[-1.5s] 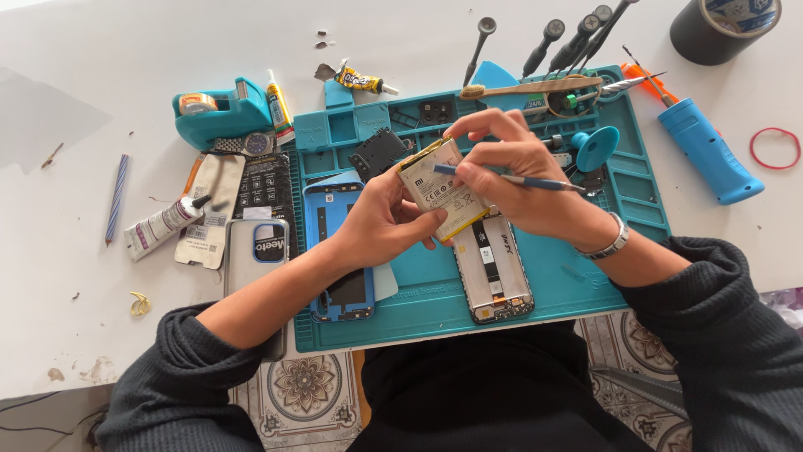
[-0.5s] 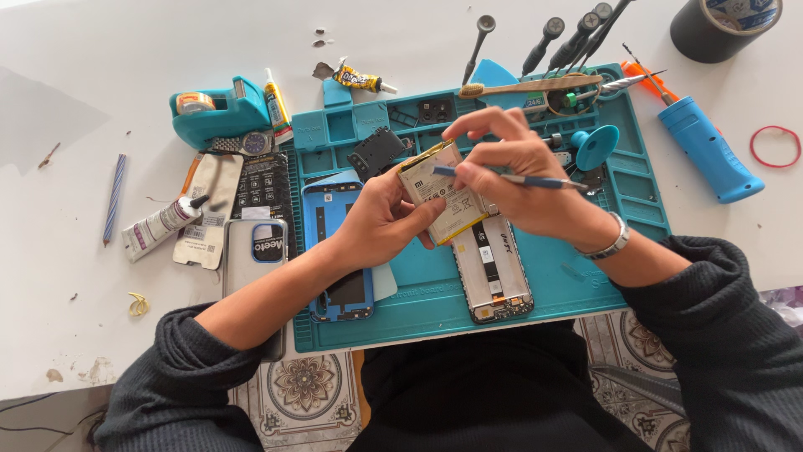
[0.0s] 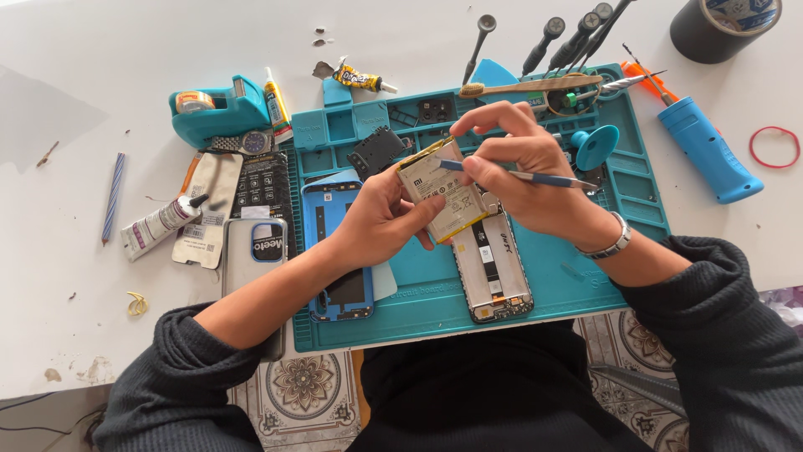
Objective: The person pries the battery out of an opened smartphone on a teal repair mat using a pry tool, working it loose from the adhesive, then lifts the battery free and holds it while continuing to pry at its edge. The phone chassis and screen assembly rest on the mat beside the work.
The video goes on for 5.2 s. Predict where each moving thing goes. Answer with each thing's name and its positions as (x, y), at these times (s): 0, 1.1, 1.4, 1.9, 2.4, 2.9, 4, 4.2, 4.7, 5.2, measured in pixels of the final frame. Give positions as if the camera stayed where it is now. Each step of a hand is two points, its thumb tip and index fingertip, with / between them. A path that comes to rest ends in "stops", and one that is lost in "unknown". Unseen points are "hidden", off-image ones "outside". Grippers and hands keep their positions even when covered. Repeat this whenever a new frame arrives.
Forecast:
blue-handled metal pry tool: (518, 176) (517, 175) (514, 175) (516, 173) (512, 181) (506, 178) (502, 180) (499, 183) (507, 178) (499, 185)
right hand: (476, 170)/(470, 184) (471, 170)/(463, 179) (467, 169)/(461, 180) (469, 169)/(463, 177) (463, 175)/(462, 184) (458, 178)/(459, 185) (455, 181)/(456, 188) (453, 183)/(453, 188) (461, 175)/(457, 182) (452, 188)/(450, 193)

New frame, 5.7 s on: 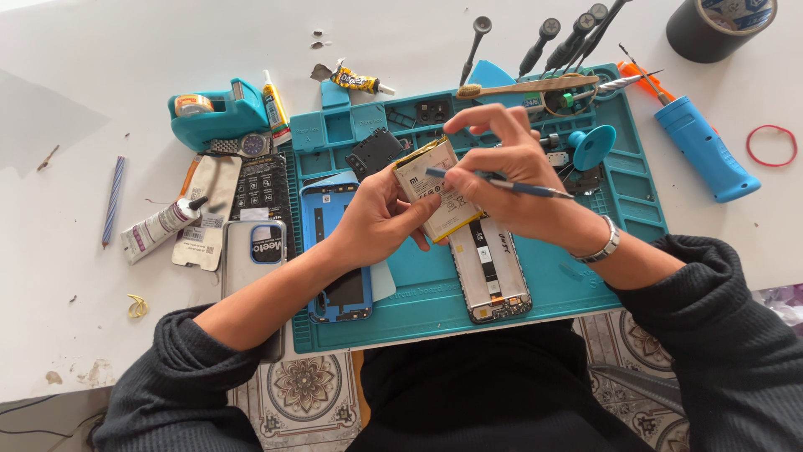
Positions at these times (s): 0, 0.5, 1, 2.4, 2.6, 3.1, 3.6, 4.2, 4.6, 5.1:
silver phone battery with yellow edges: (438, 190) (439, 190) (441, 192) (416, 206) (421, 216) (422, 218) (419, 215) stops
blue-handled metal pry tool: (499, 183) (498, 186) (501, 185) (544, 170) (528, 180) (518, 187) (517, 187) (513, 196) stops
left hand: (436, 200)/(440, 177) (436, 198)/(440, 177) (439, 203)/(443, 179) (394, 158)/(409, 174) (410, 168)/(420, 174) stops
right hand: (451, 187)/(454, 192) (451, 188)/(452, 193) (450, 186)/(457, 193) (500, 165)/(507, 189) (480, 178)/(481, 189) (471, 188)/(480, 197) (471, 184)/(480, 190) (468, 194)/(479, 197) stops

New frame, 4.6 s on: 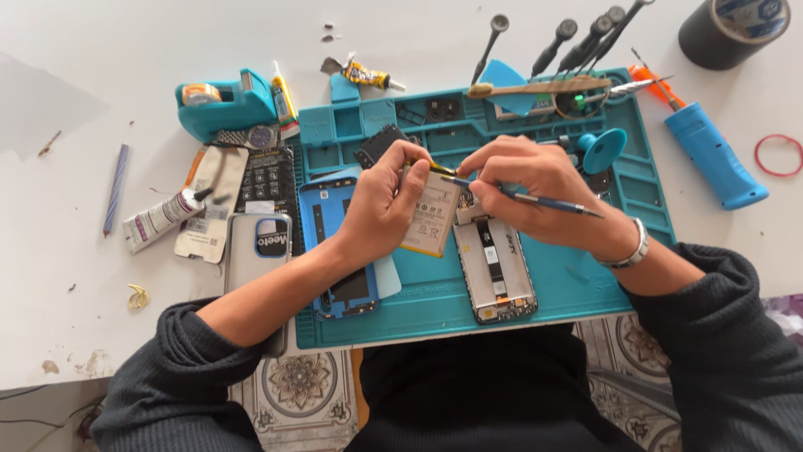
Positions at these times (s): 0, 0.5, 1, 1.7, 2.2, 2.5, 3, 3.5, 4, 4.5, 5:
silver phone battery with yellow edges: (428, 212) (425, 212) (426, 211) (425, 214) (426, 214) (428, 213) (429, 214) (429, 214) (430, 213) (435, 211) (444, 216)
blue-handled metal pry tool: (522, 197) (519, 198) (519, 198) (517, 197) (518, 202) (520, 203) (518, 203) (520, 203) (519, 198) (539, 168) (513, 204)
left hand: (425, 164)/(429, 169) (425, 165)/(429, 170) (421, 166)/(425, 171) (424, 165)/(428, 171) (426, 167)/(429, 172) (427, 166)/(430, 171) (428, 166)/(431, 172) (428, 167)/(429, 172) (429, 166)/(432, 171) (425, 166)/(436, 169) (440, 182)/(450, 173)
right hand: (477, 194)/(488, 197) (475, 196)/(485, 200) (472, 193)/(480, 196) (474, 193)/(484, 200) (477, 202)/(486, 209) (478, 204)/(489, 209) (476, 206)/(484, 210) (478, 206)/(486, 209) (474, 197)/(477, 200) (516, 145)/(489, 162) (465, 205)/(470, 202)

